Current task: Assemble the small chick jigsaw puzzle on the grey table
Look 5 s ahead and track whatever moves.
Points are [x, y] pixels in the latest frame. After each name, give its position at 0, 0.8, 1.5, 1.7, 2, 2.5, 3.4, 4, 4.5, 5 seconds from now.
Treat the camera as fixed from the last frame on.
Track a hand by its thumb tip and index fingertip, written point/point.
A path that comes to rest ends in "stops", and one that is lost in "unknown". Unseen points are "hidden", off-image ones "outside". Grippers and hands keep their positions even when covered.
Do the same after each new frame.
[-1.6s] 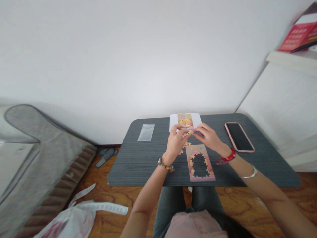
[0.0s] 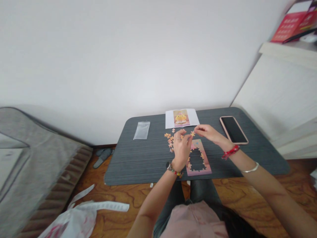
yellow-orange jigsaw piece: [193, 134] [197, 150] stops
left hand: [191, 138]/[192, 137] [194, 152]/[195, 150] [197, 151]/[197, 151] [197, 150]/[197, 151] [197, 150]/[197, 151] [197, 152]/[198, 151] [165, 144]/[166, 140] [164, 143]/[165, 139] [164, 144]/[167, 141] [165, 143]/[168, 141]
right hand: [193, 131]/[195, 135] [199, 148]/[199, 150] [202, 152]/[199, 152] [201, 153]/[199, 152] [201, 153]/[199, 151] [201, 155]/[200, 152] [198, 136]/[195, 137] [199, 132]/[197, 133] [191, 135]/[189, 136] [190, 135]/[188, 136]

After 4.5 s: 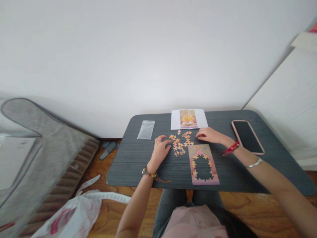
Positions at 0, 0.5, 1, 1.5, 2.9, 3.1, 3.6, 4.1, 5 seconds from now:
pink and yellow jigsaw piece: hidden hidden hidden [180, 140] [195, 128] [195, 129] [198, 141] [200, 155] [200, 155]
left hand: [169, 145]/[172, 143] [170, 145]/[173, 143] [179, 142]/[181, 143] [181, 141]/[180, 142] [191, 130]/[192, 130] [190, 130]/[192, 130] [194, 142]/[195, 143] [197, 155]/[198, 157] [197, 154]/[197, 155]
right hand: [199, 138]/[196, 139] [197, 138]/[195, 139] [199, 139]/[196, 140] [196, 141]/[194, 142] [198, 130]/[197, 131] [198, 130]/[197, 131] [202, 143]/[201, 144] [204, 156]/[202, 157] [204, 156]/[202, 157]

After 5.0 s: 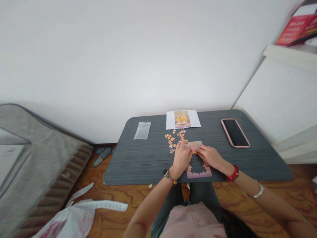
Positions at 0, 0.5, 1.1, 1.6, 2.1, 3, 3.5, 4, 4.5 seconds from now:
left hand: [191, 151]/[191, 152] [191, 151]/[193, 153] [188, 152]/[190, 149] [164, 151]/[166, 148] [173, 145]/[175, 145] [184, 148]/[186, 147] [182, 152]/[182, 153] [184, 150]/[185, 151] [184, 140]/[185, 141]
right hand: [197, 153]/[196, 154] [197, 153]/[197, 153] [201, 150]/[197, 150] [195, 140]/[194, 142] [191, 140]/[190, 141] [191, 144]/[188, 146] [189, 148]/[187, 149] [189, 149]/[189, 150] [191, 140]/[192, 141]

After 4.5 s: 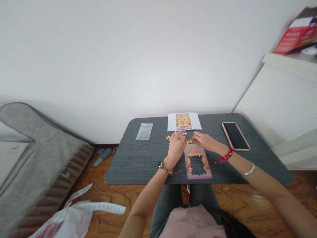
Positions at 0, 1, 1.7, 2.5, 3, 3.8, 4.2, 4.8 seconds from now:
yellow jigsaw piece: [189, 141] [188, 132] [199, 156] stops
left hand: [185, 142]/[186, 143] [184, 133]/[185, 133] [195, 156]/[196, 158] [196, 156]/[197, 158] [196, 155]/[197, 158] [196, 155]/[197, 157] [196, 155]/[197, 157] [197, 156]/[199, 158]
right hand: [192, 142]/[193, 143] [191, 133]/[191, 134] [203, 157]/[202, 159] [204, 157]/[203, 159] [203, 157]/[203, 159] [206, 161]/[203, 159] stops

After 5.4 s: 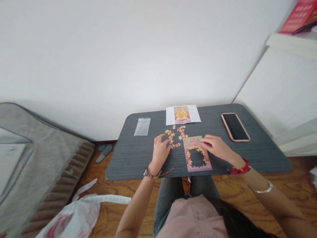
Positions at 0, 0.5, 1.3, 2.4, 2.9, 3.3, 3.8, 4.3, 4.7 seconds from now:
left hand: [169, 145]/[171, 143] [167, 148]/[169, 146] [163, 148]/[164, 145] [167, 145]/[167, 143] [181, 139]/[182, 139] [186, 141]/[186, 141] [187, 142]/[188, 143] [191, 143]/[189, 139] [189, 141]/[189, 140]
right hand: [201, 144]/[199, 147] [185, 155]/[184, 159] [202, 146]/[200, 147] [189, 134]/[190, 136] [192, 135]/[192, 136] [192, 140]/[193, 142] [192, 139]/[189, 140] [193, 136]/[193, 139] [195, 138]/[196, 140]

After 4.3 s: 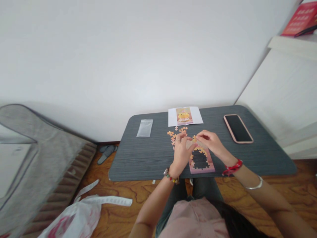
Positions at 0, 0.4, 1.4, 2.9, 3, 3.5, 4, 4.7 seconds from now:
yellow jigsaw piece: [194, 139] [195, 139] [194, 148] [194, 151] stops
left hand: [194, 144]/[192, 141] [192, 142]/[192, 141] [191, 150]/[191, 149] [191, 154]/[192, 155] [191, 154]/[192, 155] [191, 157]/[193, 155] [191, 157]/[193, 154] [167, 152]/[168, 149]
right hand: [196, 137]/[196, 140] [198, 139]/[199, 141] [198, 149]/[198, 151] [197, 152]/[197, 153] [197, 152]/[197, 153] [197, 152]/[197, 154] [199, 155]/[196, 156] [208, 144]/[205, 147]

